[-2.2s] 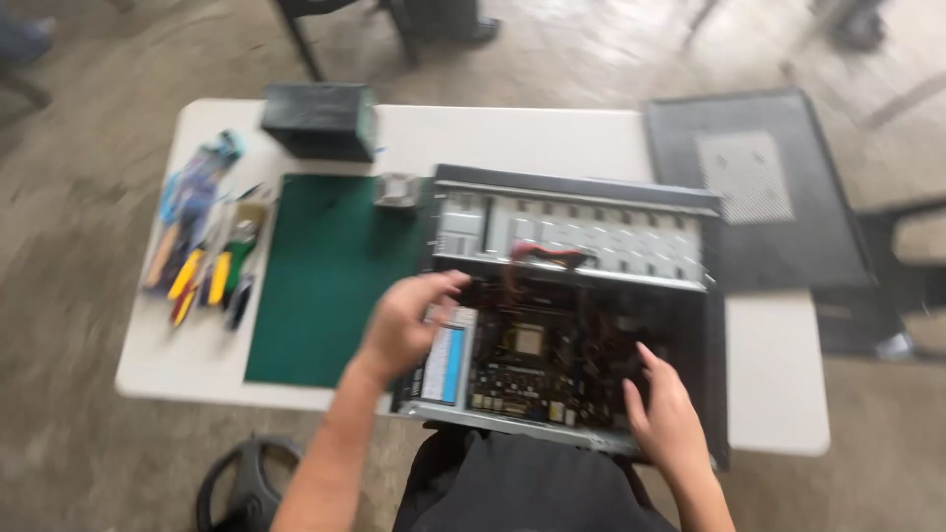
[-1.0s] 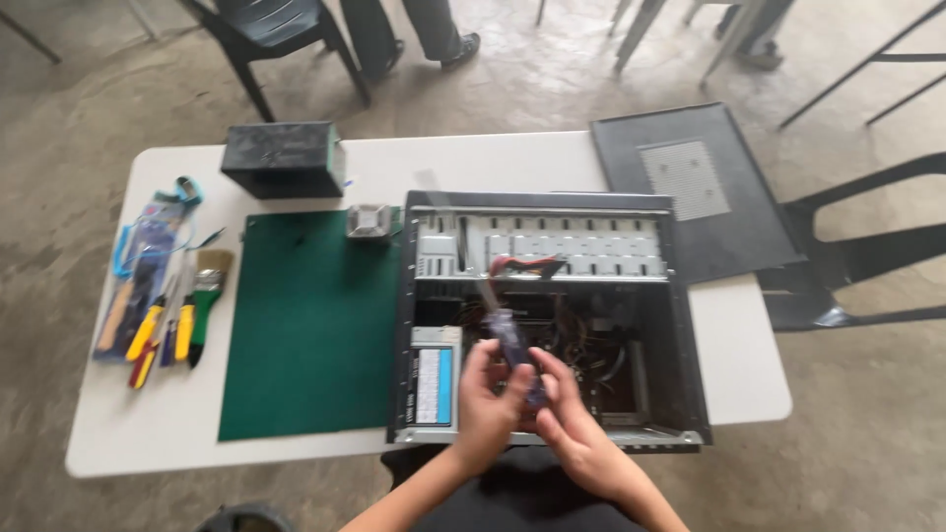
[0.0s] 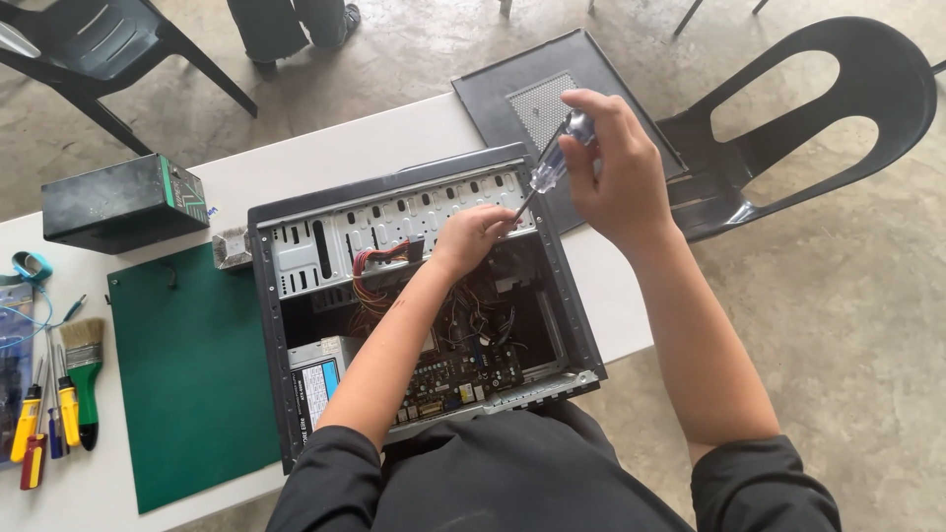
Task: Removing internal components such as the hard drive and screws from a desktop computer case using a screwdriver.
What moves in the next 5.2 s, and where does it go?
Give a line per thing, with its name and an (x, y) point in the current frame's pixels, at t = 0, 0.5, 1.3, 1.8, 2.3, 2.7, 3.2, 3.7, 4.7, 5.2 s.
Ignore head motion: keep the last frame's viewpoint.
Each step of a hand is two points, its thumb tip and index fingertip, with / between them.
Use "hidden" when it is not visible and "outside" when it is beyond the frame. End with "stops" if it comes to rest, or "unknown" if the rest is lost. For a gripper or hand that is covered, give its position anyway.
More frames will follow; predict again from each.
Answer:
long screwdriver with clear handle: (550, 167) (551, 164) (544, 178) (543, 178) (540, 160) (535, 178) (533, 188) (529, 180) (527, 192) (530, 195)
left hand: (512, 224)/(520, 219) (512, 222)/(516, 216) (510, 223)/(514, 219) (511, 226)/(520, 220) (512, 228)/(518, 221) (501, 231)/(520, 226) (493, 237)/(511, 229) stops
right hand: (566, 136)/(569, 96) (567, 147)/(552, 100) (564, 133)/(537, 125) (585, 129)/(540, 158) (526, 127)/(560, 84) (556, 126)/(535, 103) (528, 144)/(561, 139) (555, 140)/(528, 117) (541, 159)/(543, 131) (536, 148)/(566, 126)

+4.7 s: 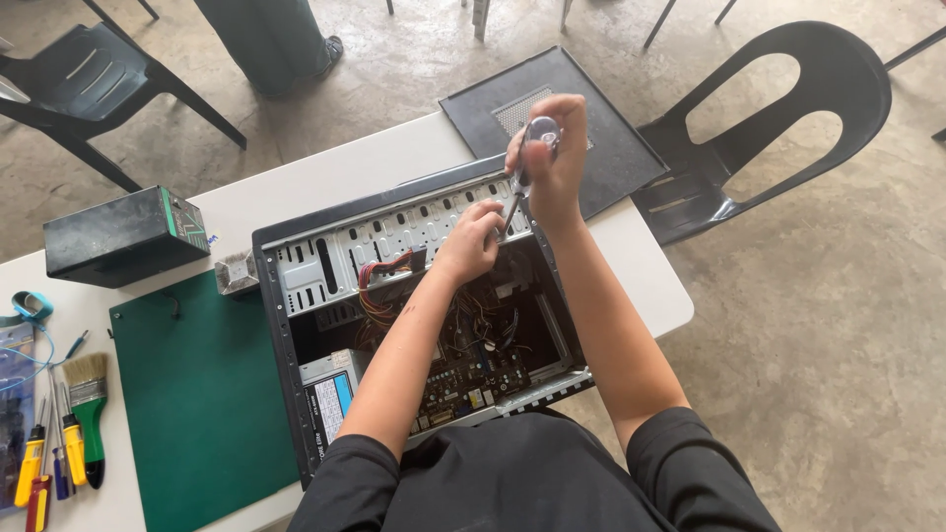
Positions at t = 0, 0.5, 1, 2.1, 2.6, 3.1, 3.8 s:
long screwdriver with clear handle: (523, 177) (525, 181) (536, 163) (561, 148) (639, 200) (633, 225) (563, 257)
right hand: (535, 143)/(533, 121) (529, 136)/(554, 117) (521, 114)/(556, 110) (577, 90)/(588, 80) (725, 146)/(716, 148) (717, 181)/(702, 185) (611, 209)/(593, 209)

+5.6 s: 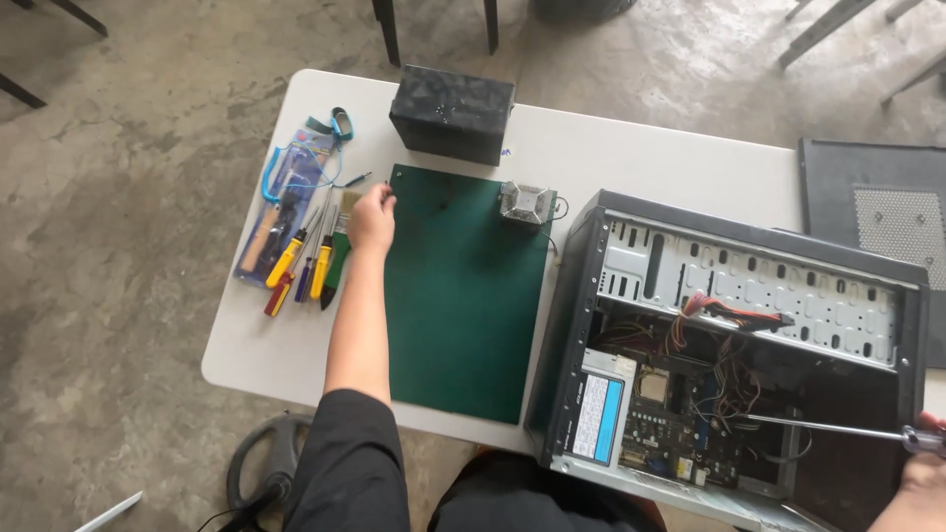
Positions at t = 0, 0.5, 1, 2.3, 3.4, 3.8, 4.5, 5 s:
long screwdriver with clear handle: (896, 436) (911, 454) (918, 436) (944, 431) (917, 427) (914, 425) (901, 425) (905, 425)
silver hard drive: hidden hidden hidden hidden (874, 467) (492, 278) (531, 271) (531, 272)
left hand: (392, 197)/(392, 195) (398, 177)/(394, 172) (482, 176)/(487, 166) (843, 371)/(820, 360) (841, 477)/(806, 435) (492, 316)/(476, 294) (539, 305)/(560, 299) (532, 316)/(555, 306)

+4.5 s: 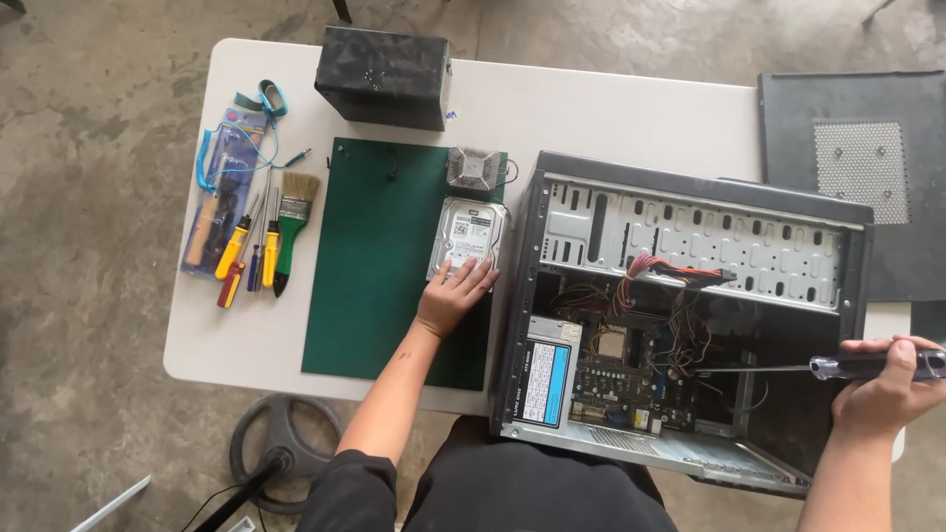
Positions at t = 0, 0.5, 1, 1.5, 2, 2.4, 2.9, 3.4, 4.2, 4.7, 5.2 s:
long screwdriver with clear handle: (825, 366) (827, 367) (830, 351) (881, 381) outside (914, 371) (913, 278) (809, 258) (847, 291) outside outside
silver hard drive: (469, 244) (473, 244) (490, 257) stops
left hand: (479, 277)/(498, 271) (476, 288)/(497, 276) (718, 369)/(740, 354) (682, 365)/(683, 342) (668, 332)/(699, 333) (656, 359)/(691, 340) (722, 474)/(662, 457) (717, 486)/(667, 473) (638, 460)/(623, 460) (656, 484)/(636, 468) (609, 384)/(615, 375)
right hand: (905, 341)/(905, 337) (907, 339)/(905, 338) (915, 325)/(913, 324) outside/(945, 357) outside (941, 411)/(904, 390) (887, 311)/(887, 298) (800, 285)/(837, 260) (838, 318)/(863, 297) (933, 398)/outside outside

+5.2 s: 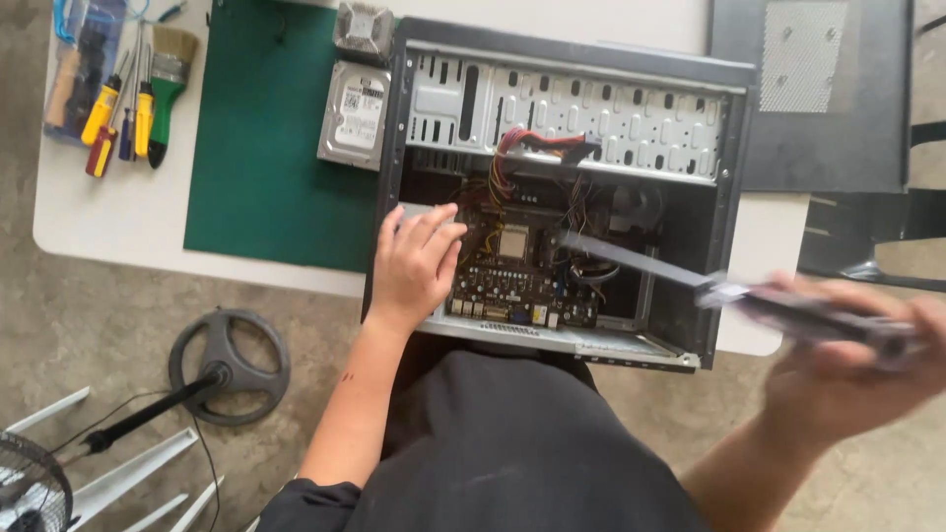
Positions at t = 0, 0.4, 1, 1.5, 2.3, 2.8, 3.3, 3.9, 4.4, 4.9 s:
long screwdriver with clear handle: (732, 294) (643, 293) (737, 272) (736, 272) (736, 273) (736, 272) (732, 277) stops
red and yellow power cables with black connector: (520, 142) (520, 142) (520, 142) (414, 120) (442, 121) stops
left hand: (455, 240)/(462, 230) (460, 244)/(465, 236) (527, 234)/(541, 226) (467, 196)/(460, 192) (475, 190)/(465, 192) (540, 219)/(546, 206) (571, 222)/(574, 211) (570, 219)/(572, 204) (573, 225)/(567, 220) (577, 221)/(566, 196)
right hand: (858, 349)/(885, 301) (727, 301)/(748, 270) (814, 309)/(819, 312) (822, 315)/(840, 314) (823, 312)/(844, 310) (821, 311)/(842, 311) (817, 315)/(836, 315) (810, 311)/(825, 314) stops

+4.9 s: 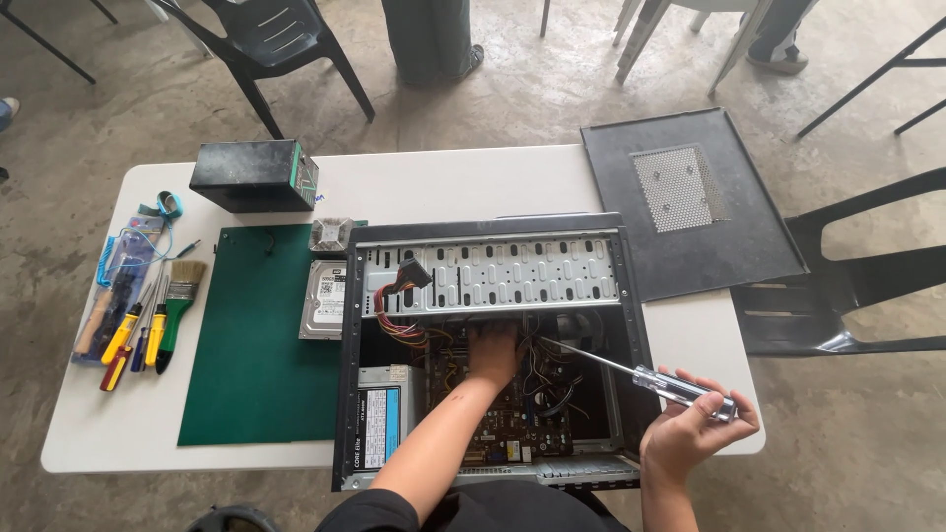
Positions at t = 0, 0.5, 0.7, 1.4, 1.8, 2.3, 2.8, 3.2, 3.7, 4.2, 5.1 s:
long screwdriver with clear handle: (646, 378) (646, 377) (644, 377) (640, 379) (668, 374) (674, 381) (652, 379) (647, 378) (647, 376) (621, 384) (584, 403)
RAM stick: hidden hidden hidden (236, 404) (314, 347) (333, 288) (336, 289) (334, 287) (311, 297) stops
left hand: (528, 348)/(515, 328) (476, 361)/(496, 342) (472, 356)/(488, 348) (239, 394)/(243, 393) (310, 348)/(312, 335) (345, 303)/(324, 284) (341, 302)/(326, 281) (345, 296)/(326, 281) (227, 330)/(210, 318) (384, 415)/(388, 404) (388, 412)/(390, 399)
right hand: (715, 394)/(731, 395) (715, 391)/(730, 393) (713, 393)/(730, 394) (715, 393)/(713, 379) (735, 374)/(720, 372) (754, 389)/(758, 391) (727, 385)/(728, 387) (725, 383)/(725, 384) (723, 384)/(724, 381) (700, 379)/(706, 373) (629, 384)/(637, 391)

